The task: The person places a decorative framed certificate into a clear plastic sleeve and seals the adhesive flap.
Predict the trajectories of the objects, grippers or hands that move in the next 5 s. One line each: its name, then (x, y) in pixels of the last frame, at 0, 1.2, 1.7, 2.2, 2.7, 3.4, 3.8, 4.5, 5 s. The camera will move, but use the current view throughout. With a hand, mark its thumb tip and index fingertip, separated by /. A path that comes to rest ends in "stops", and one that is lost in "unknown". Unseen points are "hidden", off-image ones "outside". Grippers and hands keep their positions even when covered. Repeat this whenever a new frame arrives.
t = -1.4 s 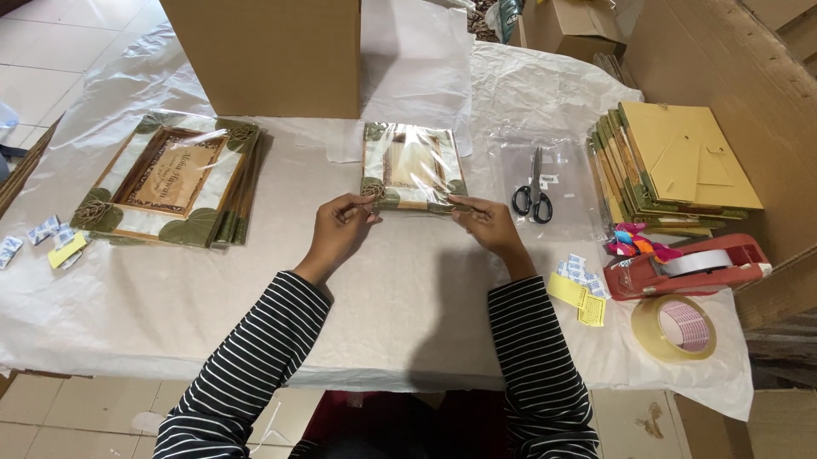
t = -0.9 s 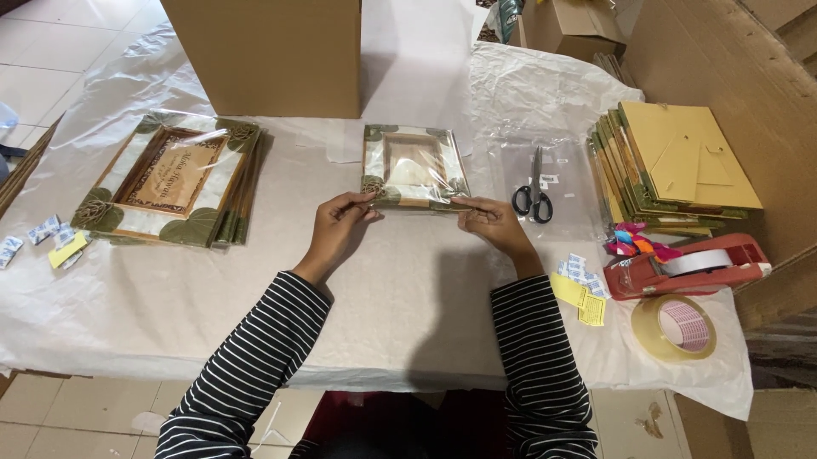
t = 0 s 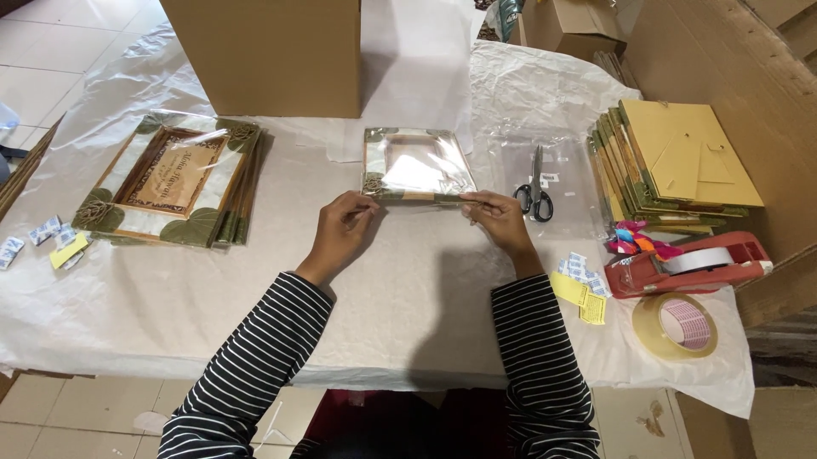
leaf-decorated photo frame in clear plastic sleeve: (416, 166) (439, 199) (457, 217) (448, 208) (447, 209) (450, 219) (448, 213) (441, 205) (439, 205)
left hand: (372, 214)/(378, 205) (356, 206)/(323, 182) (372, 224)/(347, 187) (393, 221)/(392, 226) (389, 219)/(394, 210) (432, 172)/(437, 157) (439, 167)/(435, 163) (441, 167)/(436, 165) (442, 168)/(442, 166)
right hand: (462, 211)/(461, 194) (481, 227)/(495, 217) (529, 216)/(539, 208) (523, 168)/(535, 167) (522, 156)/(527, 161) (500, 182)/(508, 161) (483, 181)/(485, 165) (483, 179)/(486, 176) (476, 182)/(480, 180)

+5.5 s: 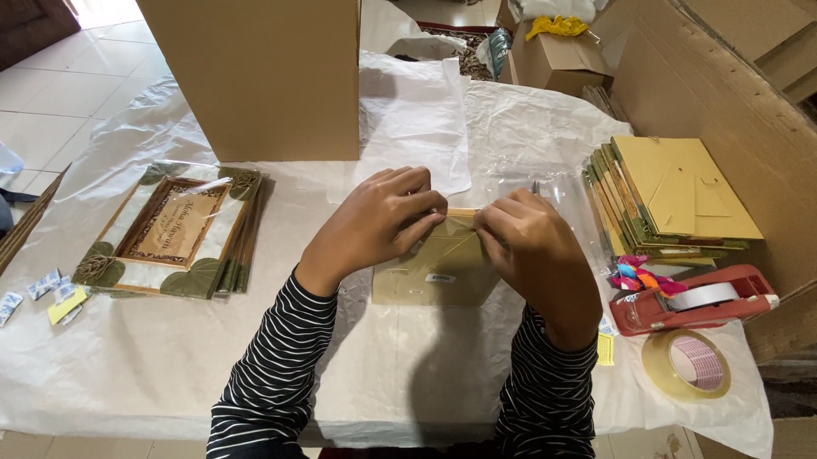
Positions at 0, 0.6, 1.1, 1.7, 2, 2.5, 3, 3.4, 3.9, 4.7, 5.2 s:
left hand: (442, 219)/(443, 215) (464, 224)/(454, 227) (466, 219)/(460, 226) (474, 216)/(468, 227) (475, 217)/(469, 222) (473, 217)/(465, 225) (475, 216)/(470, 225) (472, 212)/(470, 217) (475, 218)/(472, 217) (475, 217)/(475, 224) (472, 214)/(472, 214)
right hand: (479, 235)/(479, 232) (503, 240)/(512, 236) (499, 227)/(501, 231) (498, 226)/(501, 229) (501, 228)/(501, 228) (506, 228)/(505, 229) (507, 224)/(505, 230) (501, 218)/(502, 224) (509, 218)/(507, 221) (504, 221)/(502, 225) (501, 217)/(500, 222)

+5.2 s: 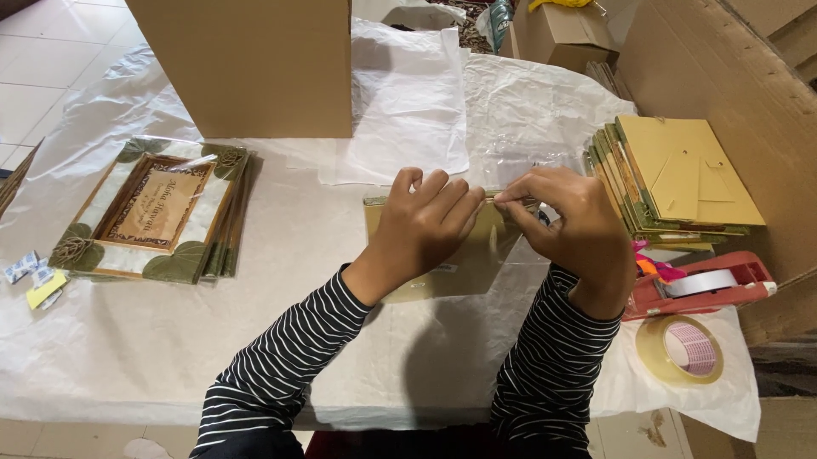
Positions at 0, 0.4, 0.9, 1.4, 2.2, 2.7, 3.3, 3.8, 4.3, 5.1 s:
leaf-decorated photo frame in clear plastic sleeve: (442, 246) (445, 252) (449, 255) (449, 257) (447, 257) (446, 256) (445, 261) (447, 264) (449, 266) (452, 271)
left hand: (470, 198)/(470, 198) (480, 203)/(476, 199) (482, 210)/(480, 203) (478, 210)/(481, 207) (467, 215)/(468, 213) (464, 207)/(464, 208) (455, 216)/(461, 214) (447, 233)/(478, 218) (450, 242)/(468, 240) (450, 249)/(463, 243)
right hand: (502, 202)/(500, 208) (505, 200)/(505, 203) (495, 212)/(501, 215) (498, 213)/(496, 209) (498, 206)/(499, 208) (496, 204)/(500, 205) (498, 212)/(500, 216) (499, 219)/(501, 224) (500, 217)/(503, 224) (503, 237)/(505, 238)

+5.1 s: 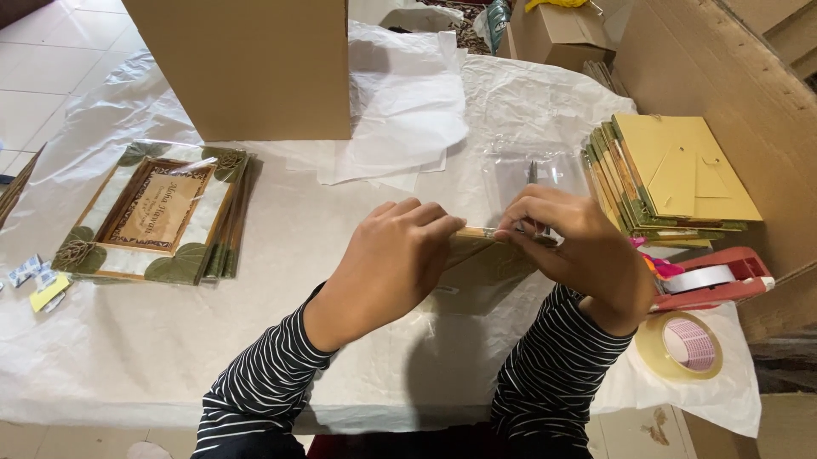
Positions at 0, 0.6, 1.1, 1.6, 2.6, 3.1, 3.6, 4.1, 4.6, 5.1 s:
leaf-decorated photo frame in clear plastic sleeve: (449, 268) (450, 269) (453, 270) (454, 271) (453, 264) (503, 256) (500, 281) (419, 302) (416, 301) (408, 294)
left hand: (447, 246)/(460, 240) (419, 232)/(423, 231) (414, 231)/(446, 233) (412, 231)/(458, 239) (414, 246)/(437, 199) (498, 224)/(483, 147) (481, 372)/(513, 295) (471, 409)/(489, 354) (470, 374)/(472, 362) (448, 368)/(451, 359)
right hand: (499, 234)/(501, 234) (499, 229)/(505, 237) (499, 234)/(504, 241) (505, 237)/(511, 244) (501, 253)/(510, 231) (552, 279)/(559, 284) (568, 339)/(572, 341) (478, 372)/(471, 368) (561, 333)/(574, 313) (558, 328)/(574, 305)

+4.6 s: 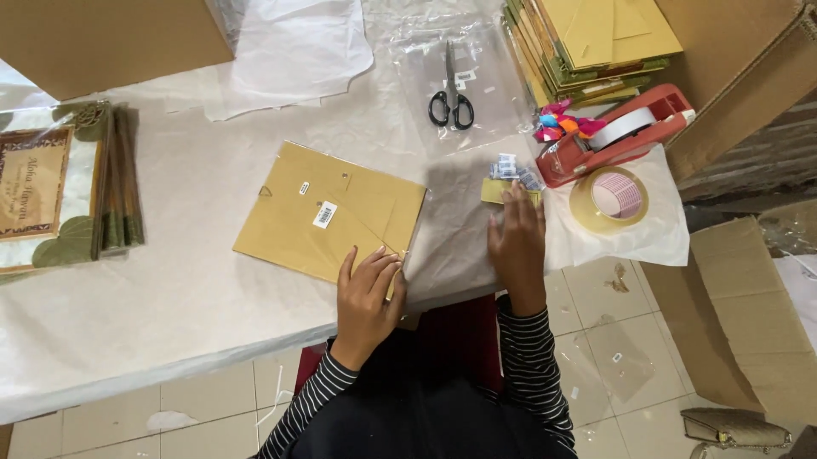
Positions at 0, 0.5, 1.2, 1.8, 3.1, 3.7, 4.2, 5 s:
leaf-decorated photo frame in clear plastic sleeve: (332, 218) (320, 212) (312, 208) stops
small yellow label card with silica gel packet: (495, 191) (495, 191) (490, 196) (511, 165) (493, 161) (423, 251) (414, 254) (394, 245)
left hand: (403, 275)/(402, 262) (380, 274)/(379, 265) (381, 276)/(377, 267) (380, 276)/(376, 267) (379, 276)/(378, 269) (379, 270)/(376, 266) stops
right hand: (493, 215)/(503, 192) (491, 211)/(503, 185) (489, 207)/(499, 197) (510, 169)/(515, 166) (490, 162)/(499, 152) (422, 254)/(432, 239) (418, 258)/(421, 253) (404, 246)/(408, 242)

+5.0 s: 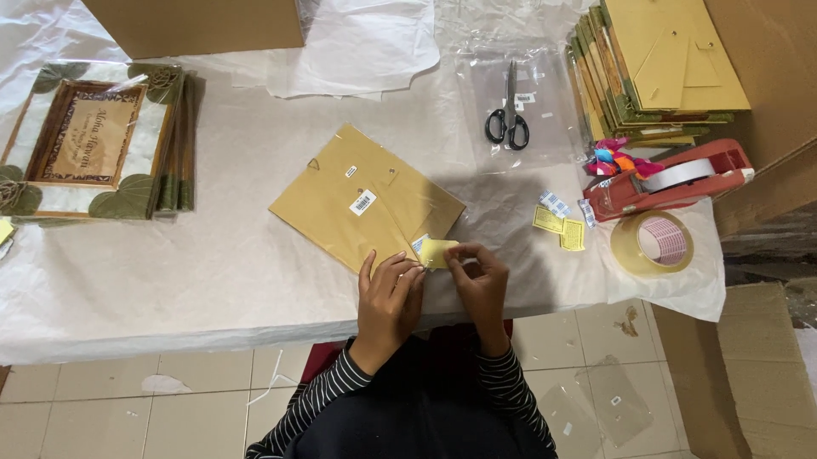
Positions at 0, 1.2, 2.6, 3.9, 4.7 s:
leaf-decorated photo frame in clear plastic sleeve: (366, 205) (367, 205) (370, 212) (528, 287) (438, 266)
small yellow label card with silica gel packet: (437, 252) (423, 235) (422, 222) hidden hidden
left hand: (423, 273)/(422, 269) (425, 274)/(423, 271) (421, 317)/(425, 286) (450, 300)/(428, 216) (422, 231)/(401, 210)
right hand: (446, 254)/(451, 252) (425, 271)/(422, 247) (438, 226)/(467, 199) (471, 268)/(496, 223) (489, 237)/(491, 219)

